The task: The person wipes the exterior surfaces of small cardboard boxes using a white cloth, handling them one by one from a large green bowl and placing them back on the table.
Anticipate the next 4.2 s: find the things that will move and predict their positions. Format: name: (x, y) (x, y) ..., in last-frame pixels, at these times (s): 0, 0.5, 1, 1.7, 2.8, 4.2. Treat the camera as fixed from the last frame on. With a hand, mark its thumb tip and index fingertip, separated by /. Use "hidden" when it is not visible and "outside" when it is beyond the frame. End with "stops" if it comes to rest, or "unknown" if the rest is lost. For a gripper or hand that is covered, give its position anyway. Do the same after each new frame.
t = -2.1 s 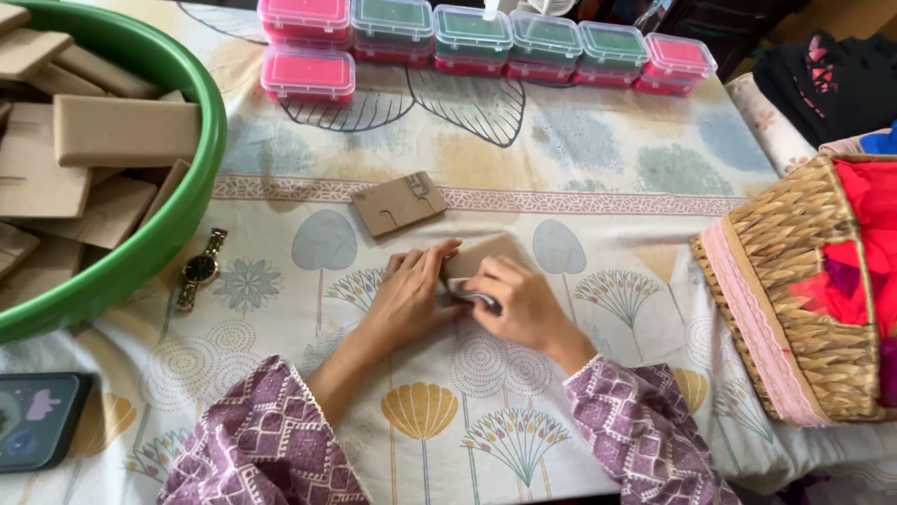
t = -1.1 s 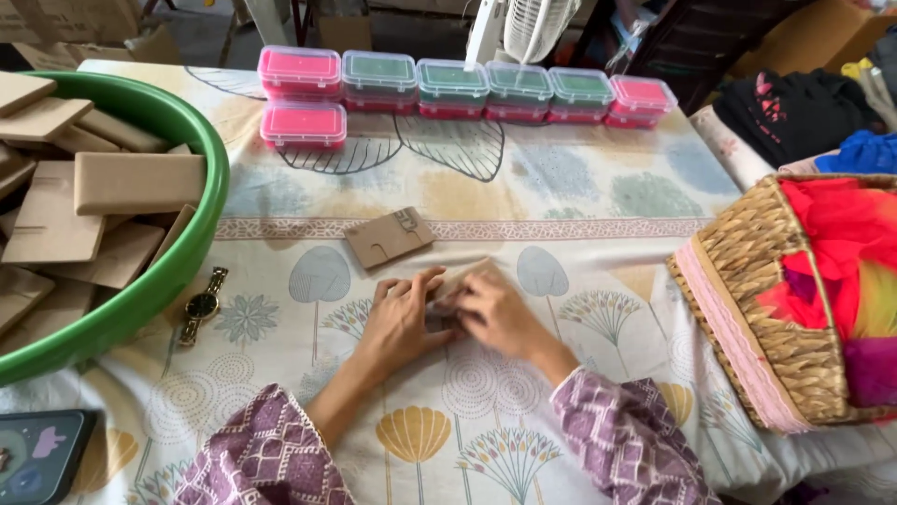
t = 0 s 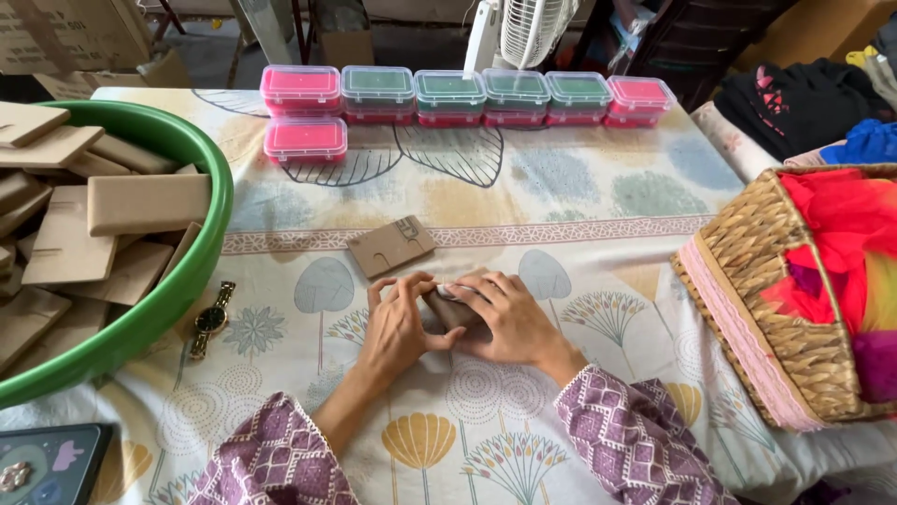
small flat brown cardboard box: (457, 307) (472, 282) (477, 294) (468, 295) (464, 296) (470, 285)
small white cloth: (447, 292) (489, 275) (529, 259) (478, 270) (459, 290) hidden
left hand: (464, 335)/(424, 273) (467, 337)/(436, 257) (448, 309)/(451, 273) (467, 344)/(441, 271) (465, 345)/(435, 267) (457, 311)/(425, 262)
right hand: (455, 354)/(451, 288) (481, 279)/(488, 265) (532, 243)/(531, 233) (492, 289)/(484, 275) (478, 300)/(468, 286) (479, 288)/(483, 269)

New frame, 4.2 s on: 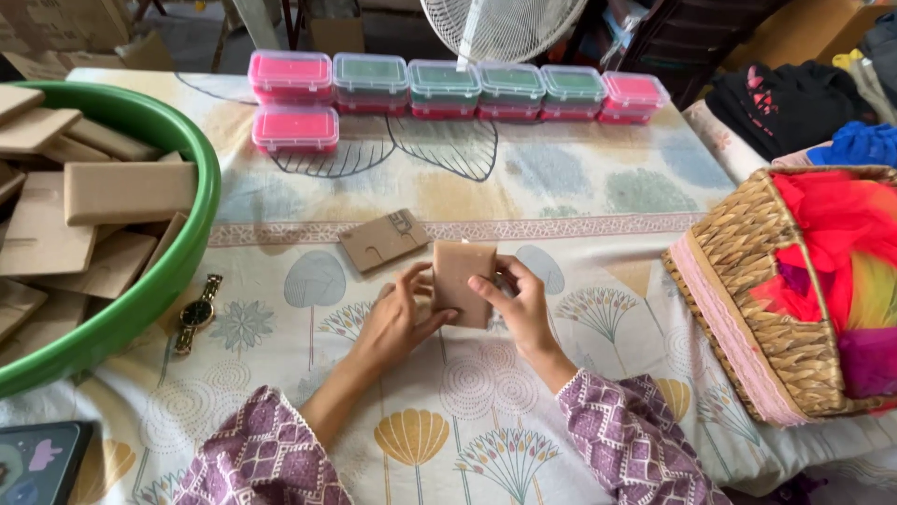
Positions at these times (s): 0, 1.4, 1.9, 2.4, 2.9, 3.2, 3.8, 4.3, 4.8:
small flat brown cardboard box: (462, 283) (456, 298) (452, 298) (450, 300) (458, 295) stops
small white cloth: hidden (470, 274) (470, 272) (451, 290) (437, 301) (444, 288) (498, 305) (470, 267) (463, 277)
left hand: (449, 309)/(417, 260) (455, 336)/(431, 269) (455, 335)/(424, 267) (451, 344)/(425, 272) (453, 341)/(424, 273) (458, 333)/(420, 271) (445, 310)/(428, 264) (455, 323)/(432, 258) (460, 349)/(435, 266)
right hand: (471, 287)/(475, 267) (484, 288)/(463, 278) (485, 289)/(468, 281) (469, 303)/(450, 293) (441, 333)/(429, 297) (453, 347)/(439, 287) (485, 273)/(486, 267) (490, 276)/(478, 263) (483, 290)/(470, 283)

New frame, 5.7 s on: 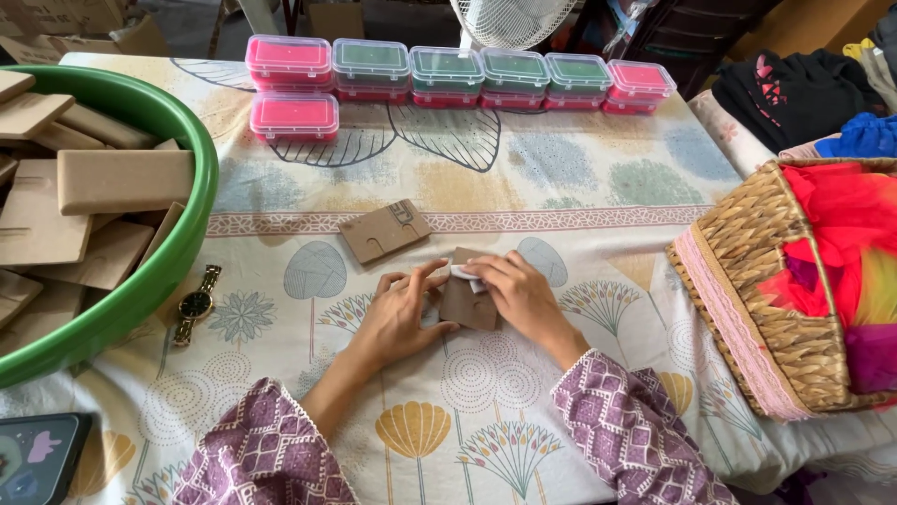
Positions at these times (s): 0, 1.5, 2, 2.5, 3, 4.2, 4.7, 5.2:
small white cloth: (467, 275) (455, 281) (477, 270) (477, 274) (466, 294) (500, 275) (496, 277) (489, 275)
left hand: (456, 330)/(439, 259) (463, 347)/(443, 262) (461, 348)/(439, 259) (461, 336)/(434, 257) stops
right hand: (483, 284)/(466, 268) (472, 295)/(463, 280) (481, 280)/(473, 267) (490, 286)/(476, 272) (476, 305)/(465, 298) (504, 281)/(495, 277) (494, 283)/(491, 278) (493, 286)/(485, 278)

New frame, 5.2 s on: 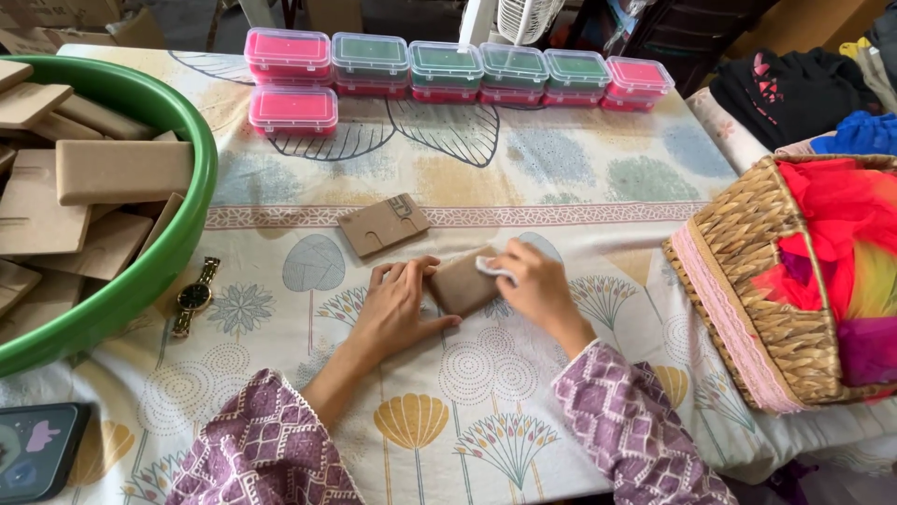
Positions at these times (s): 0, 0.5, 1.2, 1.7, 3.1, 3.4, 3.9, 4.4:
small flat brown cardboard box: (465, 282) (464, 281) (463, 285) (444, 276) (462, 285) (459, 286) (462, 290) (469, 283)
small white cloth: (491, 267) (472, 272) (465, 267) (448, 261) (485, 250) (478, 261) (467, 276) (448, 288)
left hand: (461, 327)/(433, 261) (459, 326)/(433, 260) (458, 327)/(431, 265) (453, 299)/(401, 251) (464, 327)/(445, 255) (463, 339)/(440, 251) (451, 328)/(437, 256) (460, 326)/(440, 256)
right hand: (495, 278)/(486, 270) (480, 286)/(469, 274) (479, 282)/(466, 269) (452, 307)/(451, 256) (495, 255)/(492, 248) (498, 271)/(488, 262) (485, 281)/(479, 275) (461, 308)/(452, 302)

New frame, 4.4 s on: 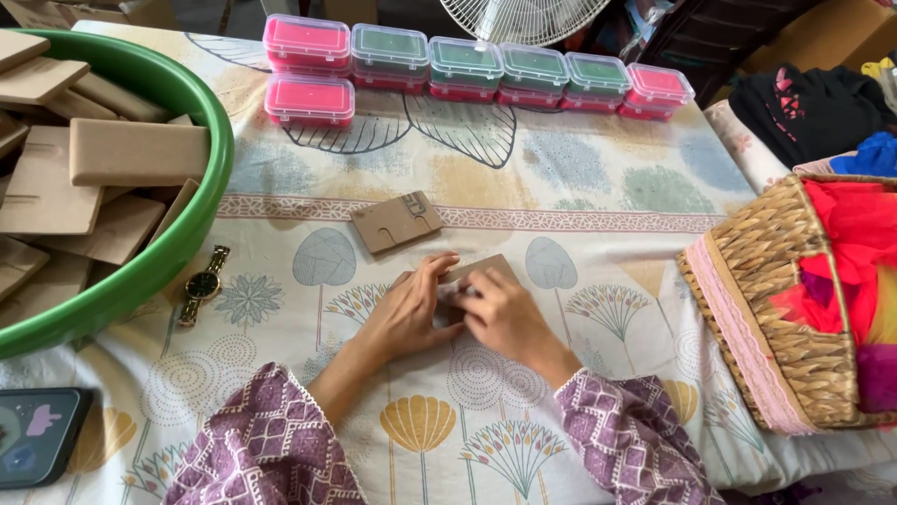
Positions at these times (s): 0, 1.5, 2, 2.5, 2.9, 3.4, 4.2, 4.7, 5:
small flat brown cardboard box: (476, 285) (466, 285) (467, 287) (462, 288) (468, 286) (465, 285) (445, 272) (447, 277) (454, 289)
small white cloth: (454, 289) (482, 265) (482, 268) (480, 267) (485, 258) (485, 253) hidden hidden (501, 237)
right hand: (467, 309)/(458, 303) (497, 275)/(485, 266) (498, 274)/(485, 266) (493, 276)/(479, 267) (498, 269)/(482, 256) (496, 270)/(486, 255) (457, 289)/(461, 269) (466, 277)/(466, 277) (507, 249)/(501, 231)

